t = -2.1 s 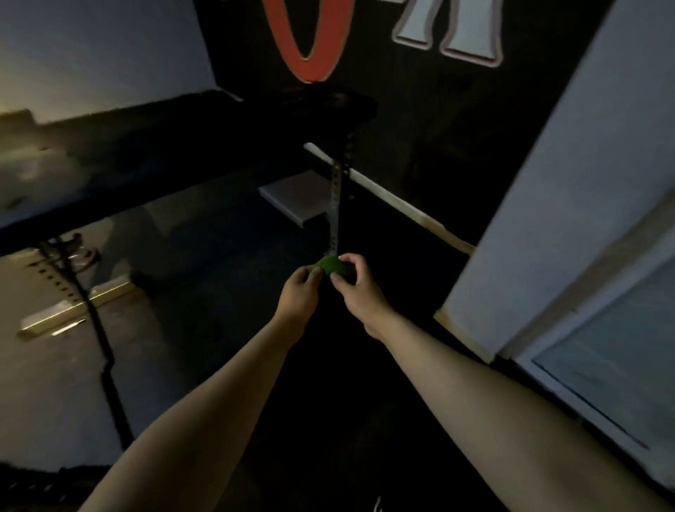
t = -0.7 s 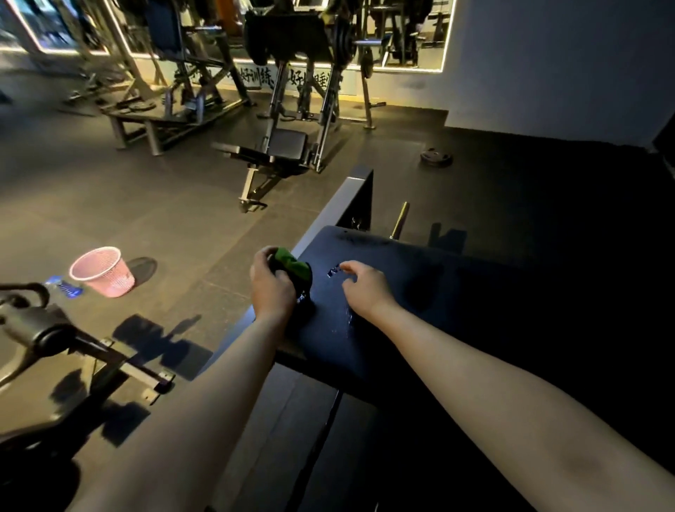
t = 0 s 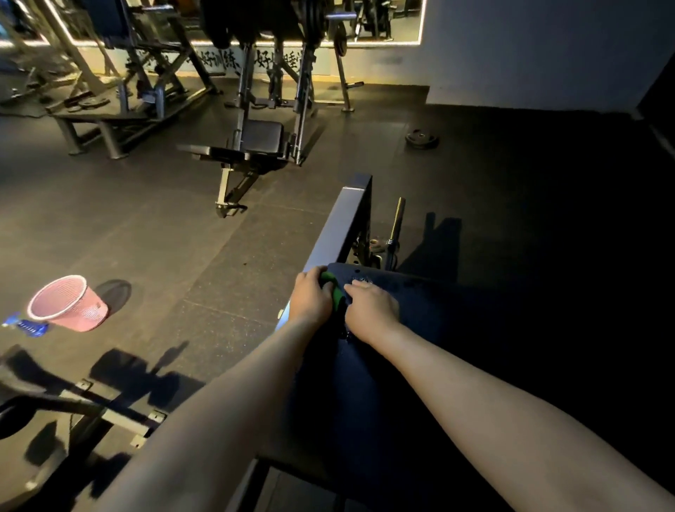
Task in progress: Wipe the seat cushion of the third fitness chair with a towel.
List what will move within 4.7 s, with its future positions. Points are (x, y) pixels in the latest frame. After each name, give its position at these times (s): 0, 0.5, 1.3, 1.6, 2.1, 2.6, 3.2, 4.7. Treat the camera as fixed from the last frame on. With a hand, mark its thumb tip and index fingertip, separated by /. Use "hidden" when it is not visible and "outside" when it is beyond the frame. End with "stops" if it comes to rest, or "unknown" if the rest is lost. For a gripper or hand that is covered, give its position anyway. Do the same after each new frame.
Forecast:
green towel: (333, 288) (325, 287) (325, 278) (307, 296) (329, 273) (294, 313) (312, 291) (285, 321)
left hand: (328, 282)/(324, 267) (320, 287)/(313, 281) (319, 280)/(316, 275) (307, 297)/(301, 298) (323, 281)/(321, 275) (293, 318)/(292, 326) (308, 290)/(308, 295) (291, 320)/(288, 331)
right hand: (354, 300)/(348, 280) (348, 299)/(345, 290) (342, 301)/(343, 287) (345, 300)/(345, 284) (345, 299)/(346, 282) (345, 303)/(345, 289) (344, 300)/(346, 280) (338, 304)/(333, 291)

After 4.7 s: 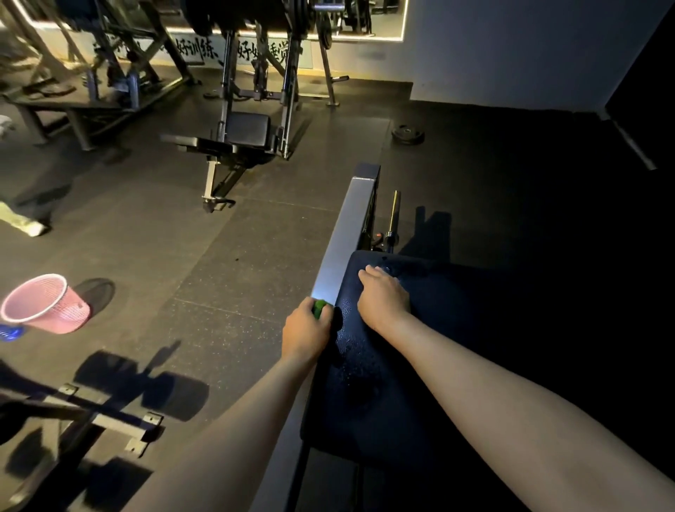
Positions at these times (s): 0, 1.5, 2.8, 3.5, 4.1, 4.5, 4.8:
green towel: (320, 308) (303, 383) (340, 340) (342, 328) (327, 390) (331, 464) (320, 452)
left hand: (326, 308)/(323, 318) (310, 385)/(300, 392) (320, 405)/(305, 386) (319, 408)/(306, 391) (321, 454)/(314, 421) (310, 456)/(330, 444) (305, 456)/(329, 440)
right hand: (372, 289)/(364, 278) (371, 382)/(356, 365) (355, 355)/(330, 336) (355, 346)/(332, 323) (341, 403)/(315, 389) (348, 479)/(340, 478) (322, 478)/(322, 465)

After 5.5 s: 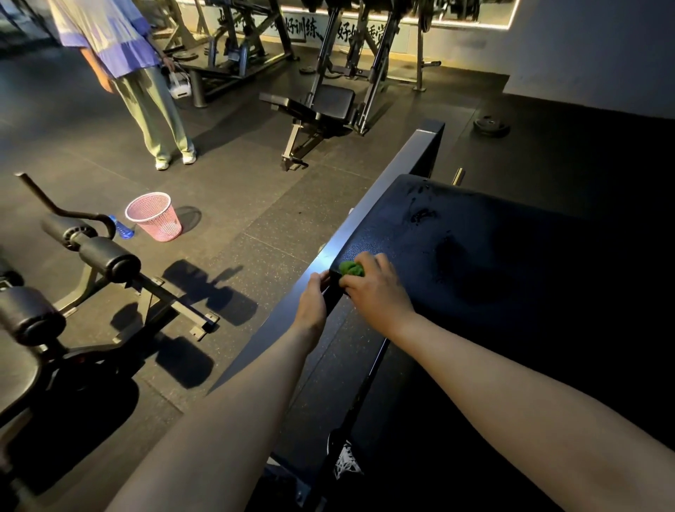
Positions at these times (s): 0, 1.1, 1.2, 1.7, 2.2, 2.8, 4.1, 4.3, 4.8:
green towel: (350, 269) (385, 218) (376, 226) (362, 227) (365, 210) (377, 193) hidden hidden (396, 167)
left hand: (321, 276)/(344, 276) (345, 258)/(335, 254) (345, 257)/(335, 254) (352, 242)/(353, 240) (361, 216)/(365, 230) (376, 209)/(376, 212) (395, 185)/(392, 186) stops
right hand: (351, 288)/(349, 286) (383, 230)/(379, 226) (375, 241)/(369, 231) (371, 234)/(359, 233) (377, 217)/(360, 212) (380, 198)/(368, 195) (407, 160)/(401, 164) (399, 165)/(391, 169) (402, 167)/(393, 168)

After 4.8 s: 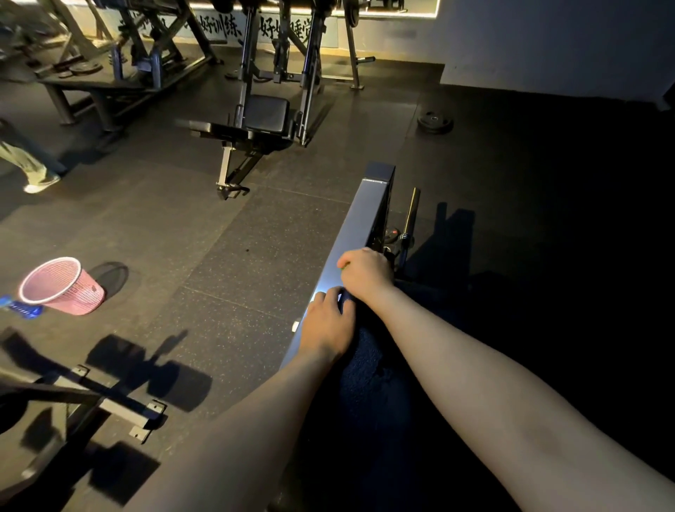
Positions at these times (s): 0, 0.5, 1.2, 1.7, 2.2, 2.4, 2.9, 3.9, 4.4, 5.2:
green towel: (345, 265) (376, 268) (359, 273) (374, 270) (359, 267) (353, 266) (367, 276) (398, 277) (417, 272) (407, 284)
left hand: (347, 298)/(346, 295) (349, 298)/(340, 283) (346, 303)/(341, 284) (356, 296)/(356, 273) (356, 297)/(355, 273) (354, 295)/(352, 279) (354, 299)/(356, 276) (357, 300)/(356, 276) (355, 298)/(353, 274) (357, 310)/(353, 285)
right hand: (352, 267)/(340, 264) (388, 272)/(376, 266) (357, 296)/(347, 287) (386, 272)/(372, 266) (407, 278)/(396, 271) (361, 284)/(347, 278) (373, 293)/(356, 281) (404, 300)/(390, 281) (430, 291)/(414, 272) (420, 302)/(401, 276)

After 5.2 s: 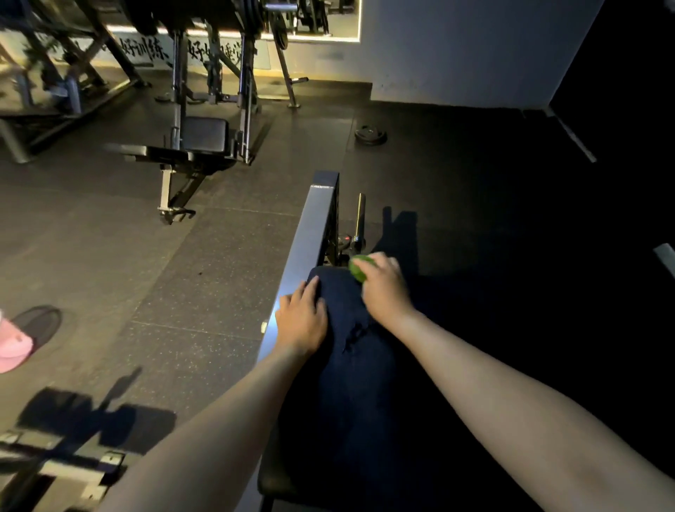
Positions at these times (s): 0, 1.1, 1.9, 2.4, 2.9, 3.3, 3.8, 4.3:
green towel: (361, 267) (385, 269) (311, 332) (311, 344) (322, 339) (369, 287) (361, 279) (346, 299)
left hand: (319, 297)/(313, 275) (313, 314)/(306, 291) (306, 344)/(306, 324) (300, 352)/(299, 326) (306, 349)/(300, 315) (310, 350)/(306, 319) (311, 349)/(305, 320) (308, 377)/(294, 346)
right hand: (374, 281)/(355, 261) (401, 288)/(382, 268) (322, 336)/(300, 326) (322, 349)/(300, 340) (325, 349)/(307, 336) (380, 303)/(360, 291) (376, 289)/(360, 276) (361, 313)/(340, 293)

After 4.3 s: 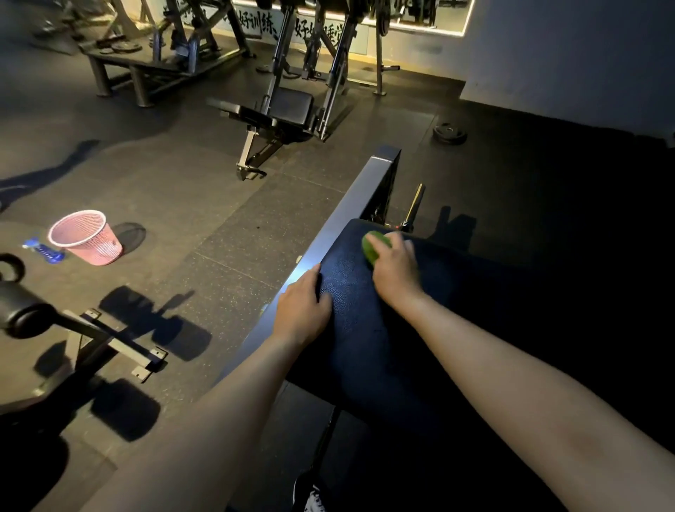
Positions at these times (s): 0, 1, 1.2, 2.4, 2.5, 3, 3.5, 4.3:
green towel: (373, 246) (304, 310) (306, 302) (264, 349) (268, 352) (262, 367) (292, 373) (299, 394)
left hand: (325, 296)/(320, 272) (286, 347)/(275, 329) (286, 347)/(278, 334) (260, 351)/(253, 337) (268, 358)/(262, 345) (281, 385)/(268, 375) (316, 394)/(306, 396) (329, 399)/(323, 408)
right hand: (383, 260)/(369, 241) (315, 310)/(295, 308) (318, 302)/(305, 296) (325, 375)/(319, 351) (324, 374)/(317, 352) (333, 381)/(322, 365) (333, 378)/(321, 359) (346, 378)/(326, 365)

